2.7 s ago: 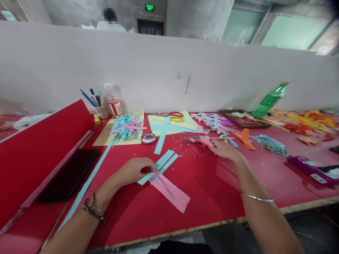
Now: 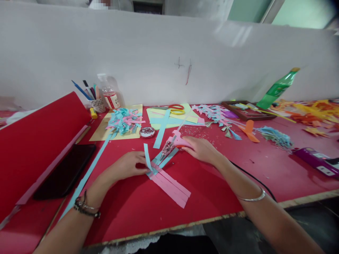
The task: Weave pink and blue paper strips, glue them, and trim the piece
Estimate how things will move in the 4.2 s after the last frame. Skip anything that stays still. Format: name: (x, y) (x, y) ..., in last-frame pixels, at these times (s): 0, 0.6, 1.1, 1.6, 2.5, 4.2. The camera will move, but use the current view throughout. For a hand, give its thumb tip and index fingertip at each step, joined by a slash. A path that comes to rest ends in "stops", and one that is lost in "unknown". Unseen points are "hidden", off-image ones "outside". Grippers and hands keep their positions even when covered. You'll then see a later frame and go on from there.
pink hot glue gun: (175, 141) (181, 138) (184, 134) (189, 133) (185, 136) hidden
right hand: (183, 148)/(180, 140) (188, 143)/(186, 136) (192, 140)/(189, 133) (195, 138)/(193, 133) (189, 145)/(189, 131) unknown

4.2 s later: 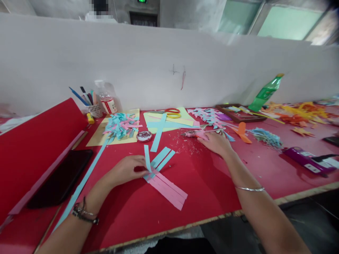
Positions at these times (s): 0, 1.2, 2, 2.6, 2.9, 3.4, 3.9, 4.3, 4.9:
left hand: (149, 172)/(151, 172) (152, 172)/(152, 162) (152, 172)/(152, 163) (150, 172)/(153, 164) (151, 172)/(153, 163) (151, 171)/(155, 158) (152, 171)/(153, 163) (152, 171)/(155, 160) (152, 171)/(155, 161)

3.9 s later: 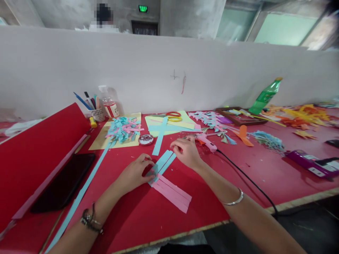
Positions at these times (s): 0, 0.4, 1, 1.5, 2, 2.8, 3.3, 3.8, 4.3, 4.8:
left hand: (154, 175)/(155, 167) (154, 175)/(157, 164) (154, 175)/(157, 165) (153, 175)/(157, 165) (153, 175)/(156, 166) (154, 176)/(157, 165) (154, 175)/(157, 165) (154, 178)/(158, 165) (154, 177)/(158, 165) (157, 181)/(157, 165)
right hand: (175, 146)/(170, 150) (170, 160)/(164, 166) (172, 156)/(166, 161) (169, 161)/(164, 164) (164, 183)/(156, 176) (164, 183)/(158, 178) (164, 187)/(154, 173) (170, 191)/(160, 183) (164, 171)/(158, 164) (165, 168)/(161, 163)

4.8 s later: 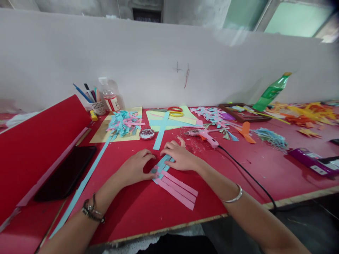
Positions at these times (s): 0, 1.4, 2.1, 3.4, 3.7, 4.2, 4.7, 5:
woven pink and blue paper strips: (165, 177) (158, 138) (161, 173) stops
left hand: (158, 175)/(158, 159) (141, 148)/(141, 148) (155, 187)/(157, 182) (161, 168)/(163, 166) (160, 167)/(164, 164) (161, 167)/(163, 164) (159, 166)/(161, 167) (156, 166)/(162, 166)
right hand: (166, 162)/(162, 157) (186, 131)/(183, 130) (178, 137)/(174, 138) (168, 154)/(164, 157) (168, 158)/(164, 161) (167, 161)/(160, 158) (168, 167)/(161, 159) (170, 165)/(162, 162)

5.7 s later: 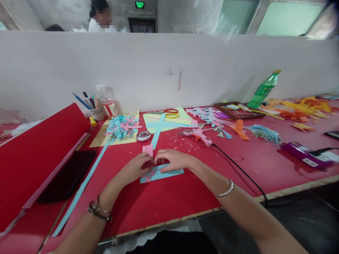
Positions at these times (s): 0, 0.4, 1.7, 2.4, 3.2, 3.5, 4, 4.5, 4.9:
right hand: (161, 172)/(156, 167) (160, 172)/(154, 169) (163, 167)/(158, 168) (164, 164)/(161, 166) (161, 160)/(159, 161) (166, 176)/(161, 169) (165, 197)/(162, 178) (167, 193)/(164, 176) (169, 192)/(166, 176)

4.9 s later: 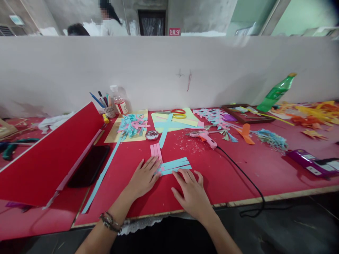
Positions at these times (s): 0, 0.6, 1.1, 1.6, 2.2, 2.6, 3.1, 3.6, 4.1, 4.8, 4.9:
left hand: (160, 173)/(162, 160) (158, 171)/(160, 163) (157, 173)/(161, 177) (156, 174)/(161, 177) (159, 177)/(161, 173) (158, 176)/(159, 174) (159, 176)/(161, 172) (159, 175)/(163, 173) stops
right hand: (175, 187)/(172, 172) (176, 186)/(174, 171) (177, 185)/(176, 170) (179, 185)/(175, 172) (166, 188)/(158, 171) (161, 192)/(154, 171) (169, 179)/(160, 178) (169, 179)/(162, 181) stops

